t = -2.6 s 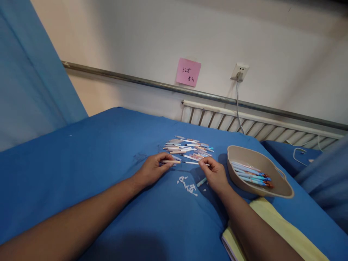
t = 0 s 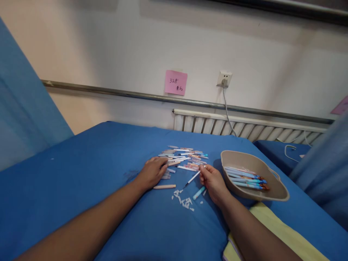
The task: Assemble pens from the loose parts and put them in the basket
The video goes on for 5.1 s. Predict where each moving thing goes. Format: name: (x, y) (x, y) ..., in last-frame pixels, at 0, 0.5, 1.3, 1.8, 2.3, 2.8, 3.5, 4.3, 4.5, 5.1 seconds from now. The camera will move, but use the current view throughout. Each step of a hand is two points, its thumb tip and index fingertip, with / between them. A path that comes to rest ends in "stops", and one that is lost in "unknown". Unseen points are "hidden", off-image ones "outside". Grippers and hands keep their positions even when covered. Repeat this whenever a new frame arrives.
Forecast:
left hand: (169, 166)/(171, 163) (165, 169)/(169, 166) (164, 165)/(167, 165) (165, 166)/(167, 168) (159, 162)/(163, 159) (162, 165)/(164, 162) (162, 164)/(164, 164) (170, 167)/(165, 170) (175, 178)/(172, 177) (177, 185)/(176, 184)

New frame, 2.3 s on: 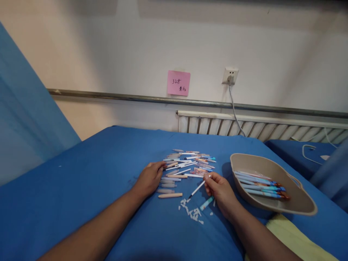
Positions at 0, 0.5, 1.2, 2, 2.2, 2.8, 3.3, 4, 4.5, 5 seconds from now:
white ink refill: (198, 188) (198, 189) (198, 189) (202, 179) (200, 181) (197, 184) (196, 186) (192, 191) (197, 184) (196, 185)
left hand: (164, 168)/(168, 164) (167, 171)/(169, 168) (167, 170)/(169, 169) (175, 175)/(170, 177) (181, 187)/(178, 186) (184, 194)/(182, 193) (184, 195)/(183, 194) (183, 196)/(183, 193) (176, 197)/(178, 193) (179, 197)/(178, 199)
right hand: (205, 175)/(206, 183) (205, 176)/(205, 183) (203, 176)/(204, 183) (211, 170)/(210, 178) (210, 171)/(209, 178) (209, 175)/(207, 180) (206, 178)/(205, 182) (197, 188)/(198, 191) (205, 183)/(205, 185) (204, 183)/(204, 185)

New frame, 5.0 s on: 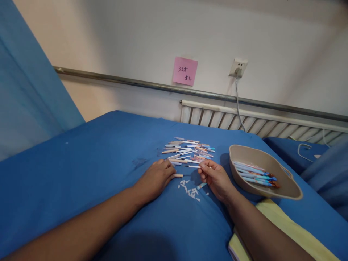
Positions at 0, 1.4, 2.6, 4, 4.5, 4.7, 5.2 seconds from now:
peach lower pen barrel: (177, 175) (176, 168) (176, 177) (175, 174) (174, 177) (172, 175) (171, 178)
white ink refill: (195, 167) (194, 166) (191, 175) (200, 167) (190, 172) stops
left hand: (178, 176)/(176, 178) (177, 169)/(178, 170) (183, 178)/(186, 177) (179, 174)/(180, 173) (181, 177)/(180, 175) stops
right hand: (202, 165)/(202, 168) (201, 164)/(202, 167) (197, 174)/(188, 167) (211, 158)/(207, 164) (196, 168)/(189, 174) (193, 170)/(186, 179) (196, 169)/(189, 176)

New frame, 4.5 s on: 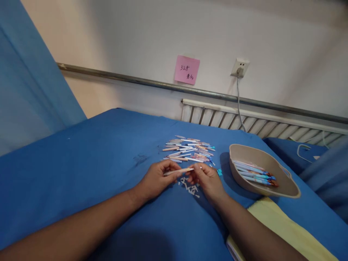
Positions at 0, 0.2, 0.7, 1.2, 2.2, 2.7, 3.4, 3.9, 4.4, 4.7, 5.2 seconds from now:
peach lower pen barrel: (176, 172) (174, 170) (174, 172) (174, 173) (180, 169) (167, 151) (178, 164) (178, 171) (176, 174) (175, 173) (182, 171)
white ink refill: (190, 169) (188, 170) (189, 170) (188, 174) (188, 161) (170, 141) (187, 158) (191, 167) hidden hidden hidden
teal upper pen barrel: hidden hidden hidden hidden hidden (201, 181) (198, 164) (203, 166) (196, 172) stops
left hand: (182, 173)/(181, 171) (180, 172)/(180, 171) (180, 174)/(180, 172) (182, 176)/(182, 174) (182, 172)/(184, 175) (171, 153)/(172, 155) (179, 166)/(181, 166) (182, 173)/(185, 174) (184, 176)/(185, 179) (184, 173)/(185, 170) (181, 168)/(179, 171)
right hand: (196, 165)/(190, 171) (193, 166)/(187, 175) (197, 166)/(189, 173) (192, 169)/(187, 183) (211, 159)/(197, 161) (203, 171)/(200, 169) (201, 165)/(201, 167) (201, 164)/(200, 166) (193, 174)/(191, 173) stops

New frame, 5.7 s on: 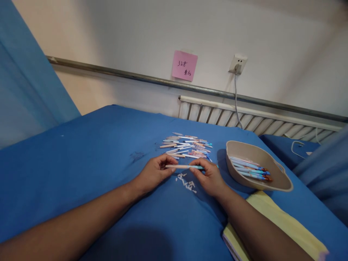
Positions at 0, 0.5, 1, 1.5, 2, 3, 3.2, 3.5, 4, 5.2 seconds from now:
peach lower pen barrel: (175, 167) (178, 163) (161, 146) (162, 147) (170, 153) (181, 169) (181, 170) (181, 172) (181, 175) (177, 164)
teal upper pen barrel: (193, 167) (192, 158) (163, 131) (168, 135) (178, 143) (195, 163) (195, 164) (193, 166) (191, 168) (183, 153)
small white plastic pen part: (203, 186) (203, 186) (203, 186) (203, 186) (199, 182) (206, 158) (205, 160) hidden hidden hidden
left hand: (179, 169)/(177, 164) (178, 166)/(179, 167) (167, 149)/(163, 149) (166, 151)/(164, 151) (172, 156)/(173, 157) (183, 171)/(185, 174) (183, 172)/(185, 176) (183, 174)/(185, 177) (185, 181)/(185, 181) (182, 168)/(181, 167)
right hand: (192, 169)/(190, 167) (202, 159)/(198, 157) (213, 186)/(216, 183) (204, 185)/(198, 183) (201, 182)/(202, 181) (208, 157)/(208, 157) (205, 159)/(205, 160) (202, 160)/(204, 163) (199, 160)/(201, 164) (211, 166)/(212, 163)

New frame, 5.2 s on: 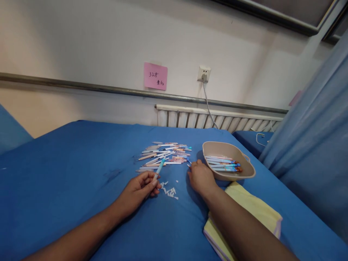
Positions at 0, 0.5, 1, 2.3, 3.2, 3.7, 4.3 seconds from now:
peach lower pen barrel: (156, 177) (157, 179) (157, 181) (153, 183) (155, 184) (155, 184) (159, 182)
teal upper pen barrel: (161, 165) (163, 168) (164, 171) (167, 175) (168, 176) (169, 177) (171, 173)
left hand: (160, 181)/(160, 180) (161, 184)/(160, 182) (162, 185)/(162, 183) (159, 185)/(162, 187) (159, 186)/(163, 187) (159, 186)/(163, 189) (163, 184)/(165, 187)
right hand: (191, 171)/(193, 169) (187, 171)/(188, 170) (195, 171)/(195, 170) (183, 168)/(183, 167) (183, 168)/(181, 166) (182, 171)/(178, 171) (168, 182)/(175, 158)

